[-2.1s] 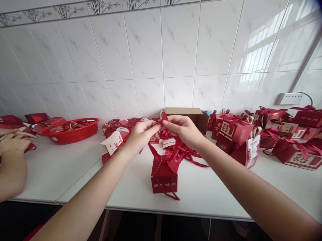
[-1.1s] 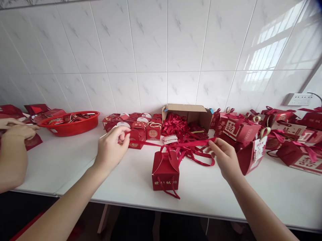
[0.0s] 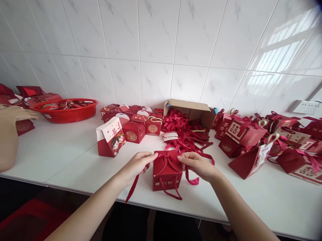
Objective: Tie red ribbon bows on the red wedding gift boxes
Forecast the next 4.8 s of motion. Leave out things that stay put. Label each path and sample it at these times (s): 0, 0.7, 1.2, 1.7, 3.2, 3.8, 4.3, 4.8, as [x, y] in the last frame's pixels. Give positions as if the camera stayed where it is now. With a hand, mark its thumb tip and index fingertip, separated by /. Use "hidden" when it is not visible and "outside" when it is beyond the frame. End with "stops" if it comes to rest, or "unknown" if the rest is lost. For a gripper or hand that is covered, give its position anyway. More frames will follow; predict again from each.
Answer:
red satin ribbon: [167, 157] [169, 161] [179, 149] [176, 152] [170, 151] [168, 154] [169, 157] [170, 157]
left hand: [159, 154]/[152, 165] [156, 160]/[150, 168] [180, 155]/[174, 148] [167, 151]/[165, 144] [166, 153]/[165, 154] [168, 155]/[165, 157] [164, 156]/[164, 159] [169, 157]/[169, 157]
right hand: [178, 157]/[185, 167] [185, 159]/[189, 166] [188, 153]/[186, 156] [174, 153]/[174, 160] [171, 153]/[175, 152] [171, 154]/[169, 155] [171, 157]/[169, 161] [170, 154]/[166, 159]

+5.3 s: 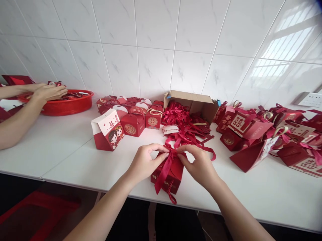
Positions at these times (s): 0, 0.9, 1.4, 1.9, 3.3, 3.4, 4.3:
red satin ribbon: [171, 154] [168, 157] [167, 158] [167, 158] [164, 158] [165, 157] [174, 154]
left hand: [168, 153]/[170, 154] [167, 152]/[171, 154] [169, 152]/[167, 155] [164, 158]/[165, 155] [160, 152]/[161, 159] [160, 151]/[162, 156] [175, 151]/[166, 156]
right hand: [181, 155]/[176, 153] [180, 154]/[169, 158] [182, 158]/[164, 163] [179, 157]/[164, 164] [182, 157]/[166, 166] [182, 155]/[167, 161] [180, 152]/[178, 149]

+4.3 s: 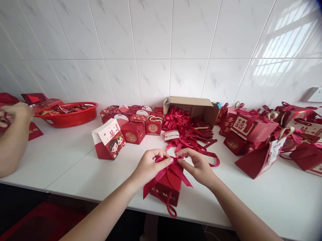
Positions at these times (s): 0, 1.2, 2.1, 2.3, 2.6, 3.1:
left hand: [173, 158]/[164, 164] [173, 164]/[170, 162] [174, 167]/[170, 167] [174, 168]/[171, 168] [175, 168]/[170, 170] [172, 162]/[166, 160]
right hand: [179, 160]/[176, 157] [183, 159]/[183, 154] [186, 158]/[190, 156] [186, 157]/[193, 157] [186, 157]/[197, 158] [188, 157]/[188, 152]

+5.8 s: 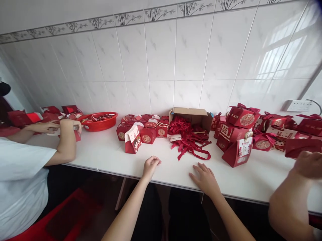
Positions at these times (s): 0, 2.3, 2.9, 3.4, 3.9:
tan strap with gold stud: hidden [193, 119] [180, 122] [169, 117] [168, 119]
right hand: [191, 173]/[193, 166] [195, 119]/[194, 120] [177, 120]/[179, 121] [172, 119]/[169, 117] [169, 122]/[167, 117]

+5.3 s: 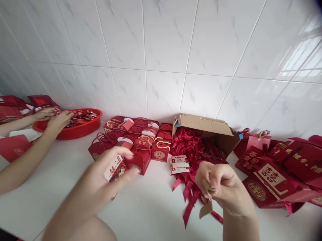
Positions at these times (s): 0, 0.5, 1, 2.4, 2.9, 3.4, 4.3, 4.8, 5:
tan strap with gold stud: [208, 199] [212, 195] [191, 187] hidden [185, 169] [182, 158] [172, 179] [172, 173] [174, 174]
white and red gift box with cartoon couple: [117, 171] [113, 176] [175, 173] [185, 175] [189, 167] [190, 167] [186, 183] [187, 180] [187, 181]
right hand: [210, 190]/[215, 190] [220, 184]/[221, 186] [185, 174]/[185, 177] [193, 160]/[202, 150] [191, 157]/[197, 164] [194, 157]/[203, 159] [184, 185]/[193, 182] [184, 182]/[192, 179] [184, 181]/[191, 178]

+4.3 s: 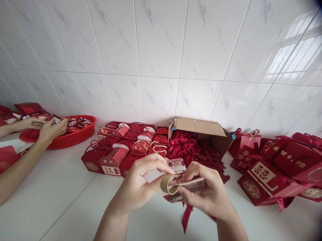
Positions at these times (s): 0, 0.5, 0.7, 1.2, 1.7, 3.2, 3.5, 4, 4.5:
tan strap with gold stud: [169, 184] [168, 177] [170, 179] [174, 188] [176, 192] [175, 178] [174, 174] [173, 169] [175, 165]
white and red gift box with cartoon couple: [182, 187] [183, 184] [183, 184] [185, 182] [185, 172] [180, 184] [180, 181] [178, 180] [179, 186]
left hand: [171, 176]/[174, 176] [174, 173]/[175, 174] [175, 175]/[176, 175] [174, 183]/[182, 182] [171, 188]/[183, 180] [168, 174]/[172, 172] [168, 170]/[166, 171] [168, 170]/[160, 171] [171, 169]/[165, 164]
right hand: [180, 189]/[189, 185] [180, 186]/[187, 183] [180, 185]/[187, 181] [181, 183]/[188, 182] [187, 181]/[192, 187] [180, 179]/[177, 174] [179, 176]/[175, 172] [180, 173]/[182, 175] [184, 174]/[187, 170]

